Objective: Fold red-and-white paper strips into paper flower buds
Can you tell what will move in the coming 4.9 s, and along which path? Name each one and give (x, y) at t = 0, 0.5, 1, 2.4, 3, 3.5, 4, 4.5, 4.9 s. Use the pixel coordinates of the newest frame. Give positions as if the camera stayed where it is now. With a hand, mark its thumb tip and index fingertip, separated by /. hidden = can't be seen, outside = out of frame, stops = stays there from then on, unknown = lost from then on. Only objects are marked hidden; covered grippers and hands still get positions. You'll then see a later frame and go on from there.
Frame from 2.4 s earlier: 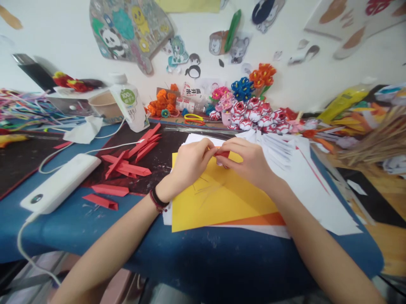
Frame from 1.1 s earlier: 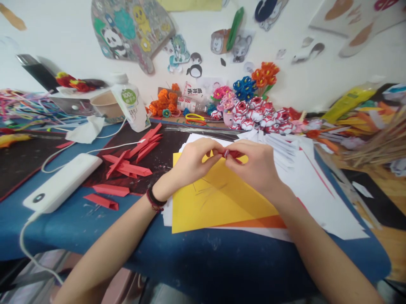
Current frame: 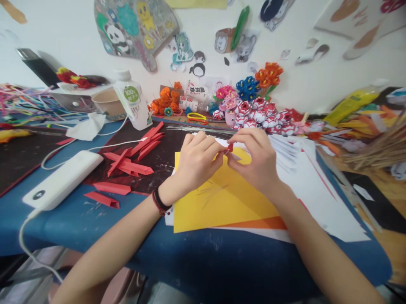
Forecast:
red-and-white folded paper strip bundle: (228, 149) (228, 151) (227, 155) (226, 158) (226, 158) (222, 159) (223, 159) (226, 163) (223, 149)
left hand: (223, 149)/(221, 154) (221, 150)/(222, 152) (221, 155)/(223, 158) (215, 153)/(218, 158) (225, 151)/(223, 154) (217, 148)/(217, 154) (220, 149)/(218, 154) (228, 156)/(226, 161) (221, 143)/(218, 149)
right hand: (234, 151)/(228, 145) (231, 154)/(232, 161) (234, 155)/(232, 165) (229, 154)/(229, 162) (230, 154)/(232, 157) (226, 157)/(228, 158) (223, 158)/(228, 158) (224, 161)/(231, 161) (225, 149)/(235, 154)

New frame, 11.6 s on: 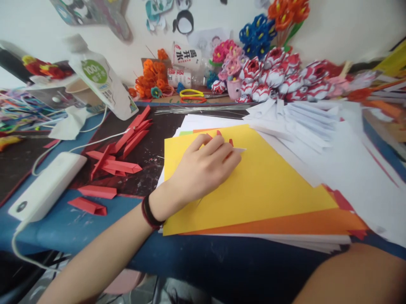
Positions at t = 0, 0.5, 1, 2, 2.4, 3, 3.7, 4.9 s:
red-and-white folded paper strip bundle: (230, 149) (229, 147) (219, 134) (212, 131) (213, 130) (209, 134) (218, 127) (208, 139)
left hand: (235, 156)/(230, 160) (230, 152)/(227, 155) (212, 133)/(213, 139) (212, 127)/(211, 134) (213, 127)/(212, 135) (208, 125)/(205, 133) (210, 134)/(210, 137) (206, 136)/(205, 145)

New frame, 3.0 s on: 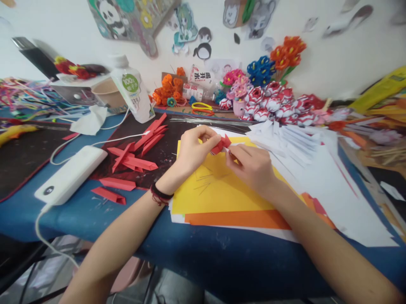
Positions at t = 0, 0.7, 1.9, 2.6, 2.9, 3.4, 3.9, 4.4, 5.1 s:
red-and-white folded paper strip bundle: (223, 144) (230, 140) (223, 148) (230, 146) (233, 151) (234, 154) (227, 145) (225, 149) (225, 143)
left hand: (223, 137)/(219, 143) (224, 144)/(223, 147) (222, 145)/(220, 152) (229, 150)/(226, 151) (231, 149)/(228, 152) (232, 156)/(230, 157) (225, 144)/(224, 153) (225, 143)/(222, 149) (229, 141)/(221, 145)
right hand: (231, 151)/(230, 159) (230, 151)/(230, 155) (231, 153)/(226, 157) (234, 145)/(233, 147) (234, 150)/(235, 151) (237, 154)/(236, 155) (236, 144)/(240, 143) (233, 150)/(231, 156) (233, 151)/(231, 156)

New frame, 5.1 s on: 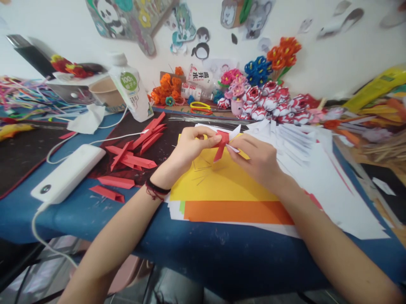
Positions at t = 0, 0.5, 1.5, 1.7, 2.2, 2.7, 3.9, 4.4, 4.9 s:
red-and-white folded paper strip bundle: (223, 140) (225, 139) (224, 141) (224, 143) (225, 142) (225, 141) (223, 142) (232, 134) (229, 136)
left hand: (227, 138)/(219, 142) (227, 144)/(222, 143) (224, 145)/(222, 145) (227, 146)/(223, 146) (226, 144)/(223, 145) (226, 143)/(224, 146) (220, 139)/(216, 143) (224, 146)/(228, 134) (226, 141)/(227, 138)
right hand: (231, 148)/(229, 153) (233, 146)/(231, 153) (232, 147)/(229, 152) (231, 148)/(229, 152) (232, 147)/(233, 154) (233, 147)/(231, 152) (230, 149)/(229, 156) (236, 138)/(238, 144) (237, 136)/(240, 131)

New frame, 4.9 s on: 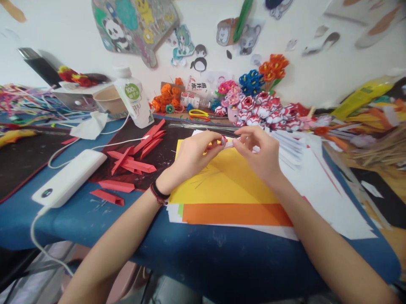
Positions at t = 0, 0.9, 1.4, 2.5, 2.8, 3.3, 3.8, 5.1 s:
red-and-white folded paper strip bundle: (225, 142) (224, 144) (225, 147) (224, 147) (225, 144) (224, 150) (224, 154) (225, 153)
left hand: (222, 146)/(223, 143) (222, 148)/(223, 147) (223, 150)/(222, 148) (220, 147)/(222, 148) (222, 147)/(220, 150) (214, 154)/(219, 156) (217, 157)/(219, 160) (219, 151)/(221, 154)
right hand: (232, 142)/(235, 137) (229, 146)/(228, 148) (231, 148)/(229, 151) (229, 149)/(225, 152) (231, 146)/(224, 147) (231, 151)/(224, 159) (232, 155)/(226, 162) (225, 148)/(228, 153)

